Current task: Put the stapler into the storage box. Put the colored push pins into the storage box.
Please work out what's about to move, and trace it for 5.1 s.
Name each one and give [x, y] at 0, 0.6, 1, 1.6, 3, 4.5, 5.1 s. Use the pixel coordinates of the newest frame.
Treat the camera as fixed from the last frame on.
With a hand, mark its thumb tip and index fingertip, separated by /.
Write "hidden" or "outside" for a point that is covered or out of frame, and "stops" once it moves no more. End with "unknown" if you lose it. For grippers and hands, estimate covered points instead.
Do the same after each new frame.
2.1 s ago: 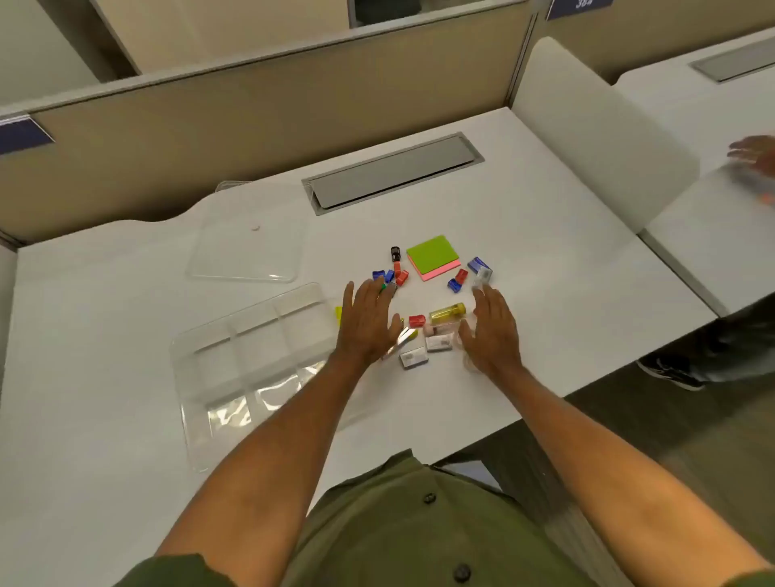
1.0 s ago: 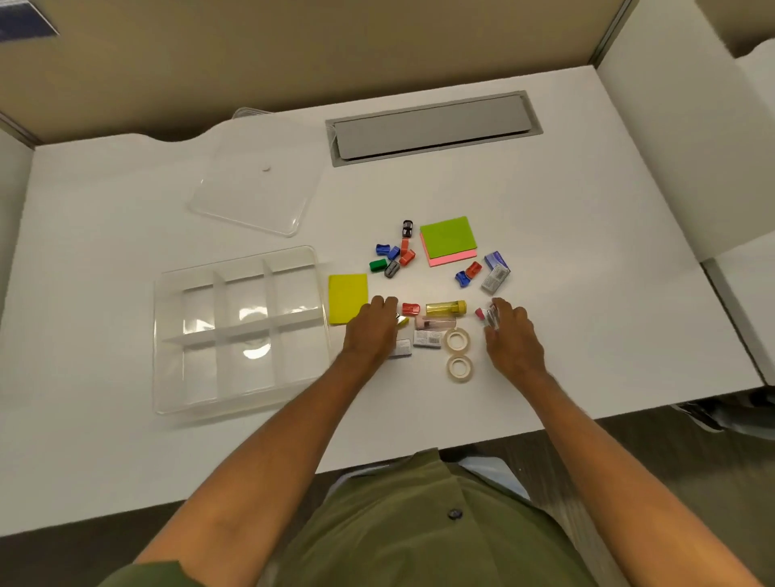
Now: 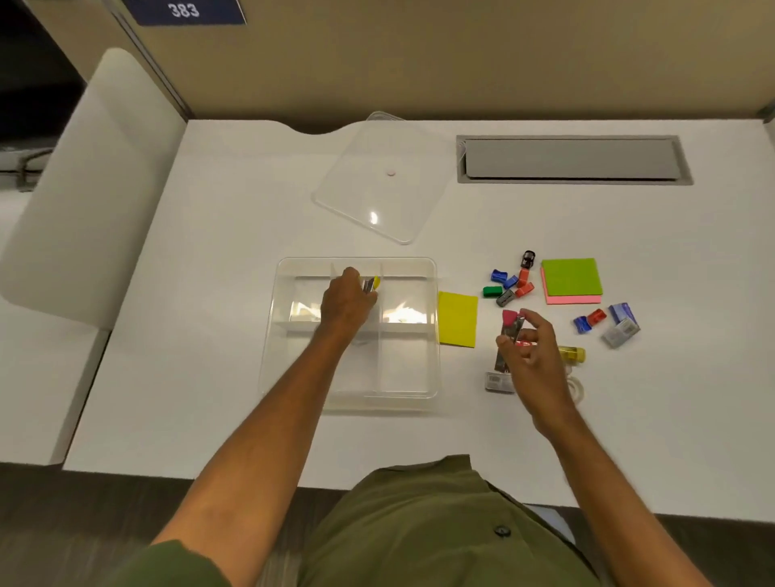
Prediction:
yellow stapler: [369, 284] [370, 302] stops
pink stapler: [509, 336] [431, 290] [359, 306] [347, 317] [353, 304] stops
bunch of green, blue, red and black sharpeners: [499, 287] [499, 287] [499, 287] [499, 287] [499, 287] [510, 319] [526, 344]
bunch of red, blue and black sharpeners: [521, 283] [521, 283] [521, 283] [521, 283] [521, 283] [631, 331] [601, 322]
left hand: [373, 292]/[357, 286] [345, 299]/[338, 280] [324, 317]/[281, 298] [327, 316]/[282, 296] [502, 295]/[502, 262] [522, 328]/[528, 322] [527, 342]/[528, 337]
right hand: [503, 334]/[523, 310] [423, 302]/[428, 267] [361, 291]/[343, 289] [350, 309]/[340, 304] [546, 312]/[553, 285] [639, 320]/[639, 315] [595, 324]/[597, 318]

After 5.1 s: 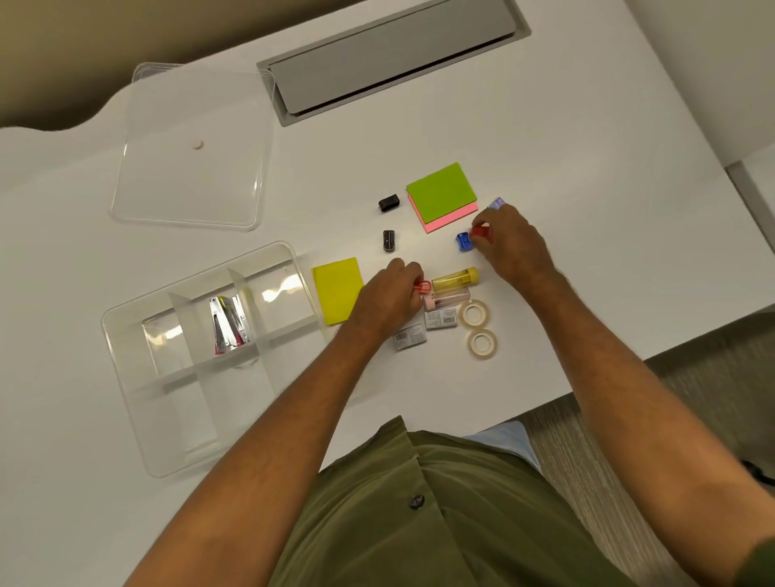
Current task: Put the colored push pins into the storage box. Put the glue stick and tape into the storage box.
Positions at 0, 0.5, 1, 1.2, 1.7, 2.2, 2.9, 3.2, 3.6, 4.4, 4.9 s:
bunch of green, blue, red and black sharpeners: [419, 287] [387, 266] [390, 238] [392, 235] [367, 240] [265, 332] [321, 364] [310, 384] stops
bunch of red, blue and black sharpeners: [482, 232] [496, 244] [468, 240] [466, 240] [396, 204] [386, 250] [319, 330] [301, 350] [293, 372] [301, 357] [301, 357]
left hand: [417, 286]/[418, 279] [391, 256]/[400, 257] [395, 237]/[381, 238] [399, 236]/[383, 231] [376, 240]/[370, 244] [274, 331]/[277, 318] [309, 369]/[303, 348] [274, 387]/[251, 361] [293, 397]/[226, 362] [382, 365]/[371, 335] [423, 344]/[411, 322]
right hand: [476, 237]/[478, 229] [490, 213]/[484, 228] [455, 243]/[475, 228] [456, 239]/[467, 234] [392, 209]/[392, 193] [359, 243]/[361, 247] [287, 338]/[290, 335] [285, 371]/[281, 363] [285, 392]/[278, 377] [449, 328]/[467, 307] [473, 350]/[494, 320]

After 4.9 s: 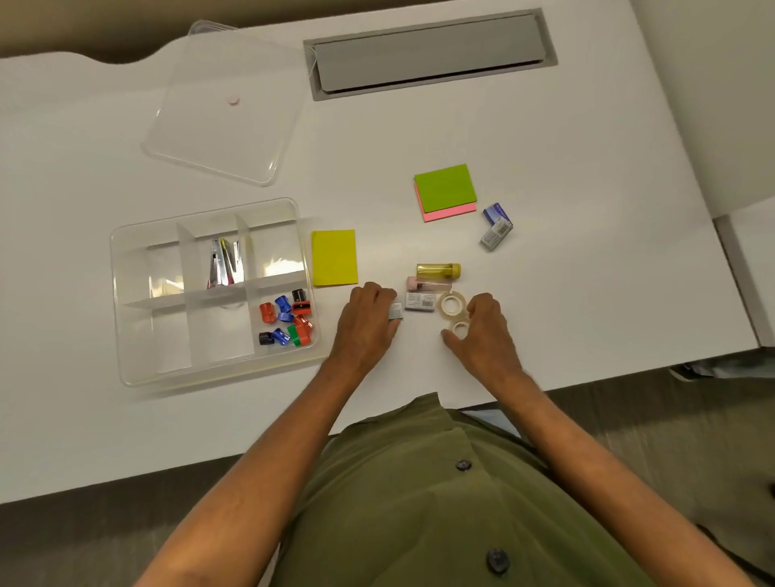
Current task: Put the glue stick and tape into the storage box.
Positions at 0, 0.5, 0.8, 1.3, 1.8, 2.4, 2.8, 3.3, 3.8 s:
yellow and pink glue sticks: [434, 277] [434, 277] [434, 277] [445, 270] [419, 254] [227, 314] [239, 314] [237, 328] [237, 328]
clear tape roll: [460, 329] [451, 303] [456, 302] [475, 302] [476, 297] [371, 272] [286, 280] [148, 263] hidden
clear tape roll: [452, 304] [447, 300] [455, 305] [474, 305] [476, 300] [371, 274] [287, 282] [151, 265] hidden
left hand: [398, 319]/[392, 297] [395, 325]/[386, 306] [425, 298]/[413, 274] [434, 285]/[438, 259] [417, 272]/[409, 244] [242, 322]/[220, 311] [244, 319]/[226, 320] [178, 332]/[124, 319] [182, 333]/[129, 319]
right hand: [444, 333]/[469, 310] [440, 310]/[455, 279] [449, 314]/[461, 284] [470, 312]/[477, 284] [467, 304]/[472, 277] [364, 294]/[359, 255] [282, 301]/[263, 267] [155, 280]/[128, 254] [170, 277]/[143, 269]

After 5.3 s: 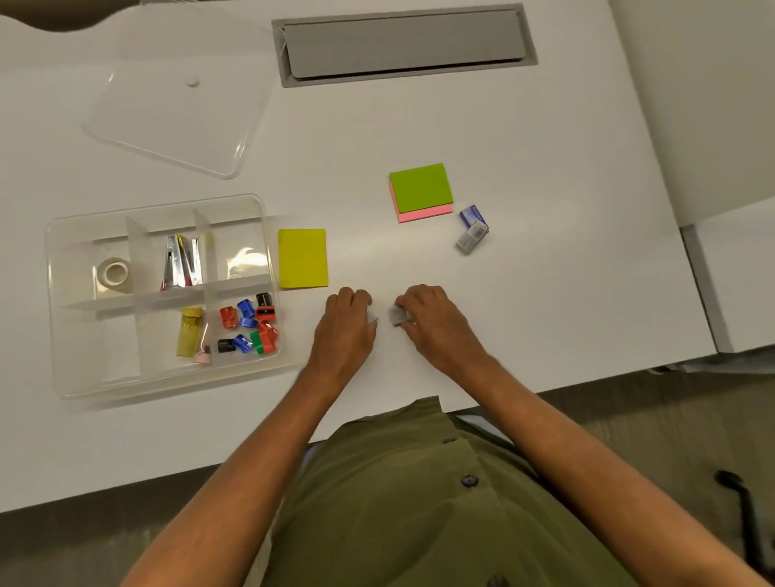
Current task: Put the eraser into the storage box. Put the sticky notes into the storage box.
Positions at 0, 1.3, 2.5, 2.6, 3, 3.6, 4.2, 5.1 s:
white eraser with barcode sleeve: [371, 316] [464, 235] [105, 331] [113, 327] hidden hidden hidden [110, 348]
white eraser with barcode sleeve: [398, 315] [489, 206] [374, 255] [351, 260] [215, 283] [99, 347] [115, 351] [149, 344]
eraser in blue sleeve: [471, 217] [473, 217] [116, 327] [123, 325] hidden hidden hidden [124, 350]
eraser in grey barcode sleeve: [471, 237] [488, 208] [369, 259] [343, 266] [191, 294] [71, 359] [85, 364] [108, 355]
left hand: [373, 320]/[366, 303] [467, 237]/[455, 227] [108, 337]/[100, 345] [115, 337]/[106, 345] [132, 342]/[118, 353] [39, 376]/[30, 359] [51, 372]/[47, 359] [264, 267]/[255, 237]
right hand: [404, 324]/[400, 303] [486, 214]/[485, 193] [365, 271]/[353, 247] [343, 277]/[328, 251] [199, 301]/[172, 281] [95, 348]/[79, 353] [102, 366]/[85, 355] [356, 239]/[362, 203]

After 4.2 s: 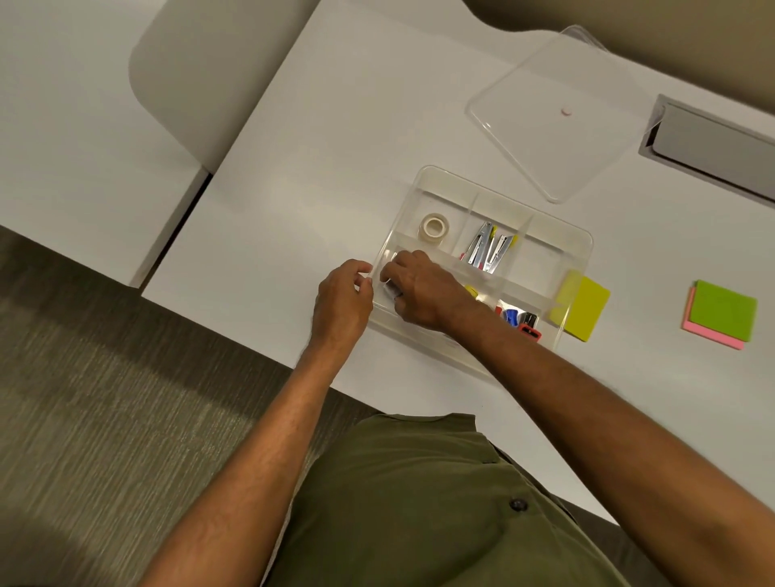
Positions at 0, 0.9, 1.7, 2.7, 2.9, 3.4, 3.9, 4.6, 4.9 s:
white eraser with barcode sleeve: [392, 286] [418, 296] stops
eraser in grey barcode sleeve: [392, 288] [420, 297] stops
yellow sticky note pad: [580, 305] [580, 305] [585, 334] [606, 367] [627, 363] [641, 351] [593, 324] [550, 253] [534, 257]
green and pink sticky note stack: [719, 313] [719, 313] [705, 311] [693, 355] [698, 351] [677, 375] [604, 333] [557, 256] [540, 260]
left hand: [367, 279]/[365, 266] [608, 311]/[609, 279] [593, 311]/[620, 284] [637, 356]/[631, 339] [646, 343]/[639, 334] [642, 352]/[637, 336] [590, 320]/[573, 293] [438, 260]/[407, 212] [438, 272]/[405, 216]
right hand: [395, 296]/[386, 279] [667, 327]/[693, 301] [702, 344]/[727, 294] [687, 383]/[726, 358] [705, 374]/[730, 351] [702, 387]/[691, 361] [636, 333]/[625, 309] [570, 267]/[588, 235] [543, 279]/[560, 242]

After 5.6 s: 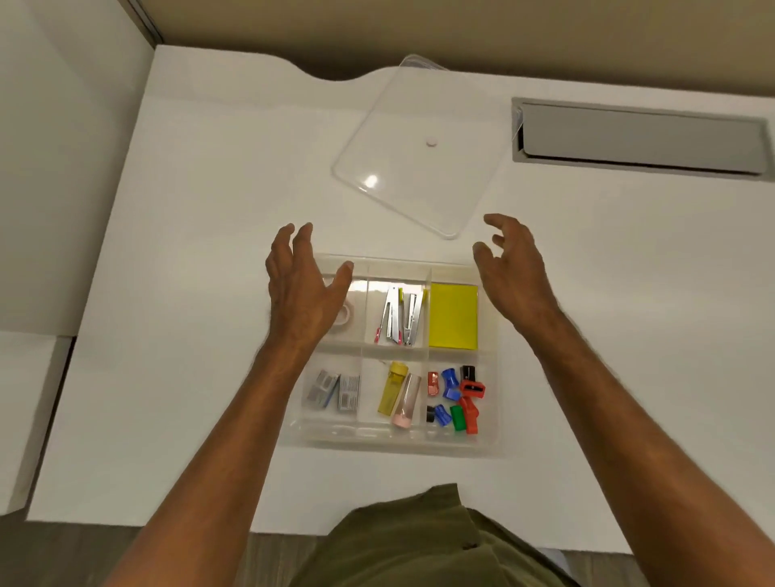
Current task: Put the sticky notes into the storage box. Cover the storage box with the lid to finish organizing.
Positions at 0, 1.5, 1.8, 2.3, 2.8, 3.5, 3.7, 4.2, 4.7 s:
clear plastic lid: [430, 144] [466, 102] [398, 190] [393, 333] [394, 338] stops
left hand: [346, 264]/[305, 227] [364, 185]/[360, 172] [276, 169]/[328, 180] [296, 342]/[298, 312] [295, 356]/[311, 330] [349, 353]/[327, 313] [363, 351]/[328, 309] [368, 347]/[327, 304] [383, 307]/[348, 258]
right hand: [479, 244]/[488, 215] [550, 181]/[551, 150] [556, 299]/[532, 259] [487, 445]/[445, 422] [463, 448]/[439, 423] [421, 387]/[424, 348] [419, 355]/[427, 313] [424, 314]/[449, 271] [423, 315]/[451, 270]

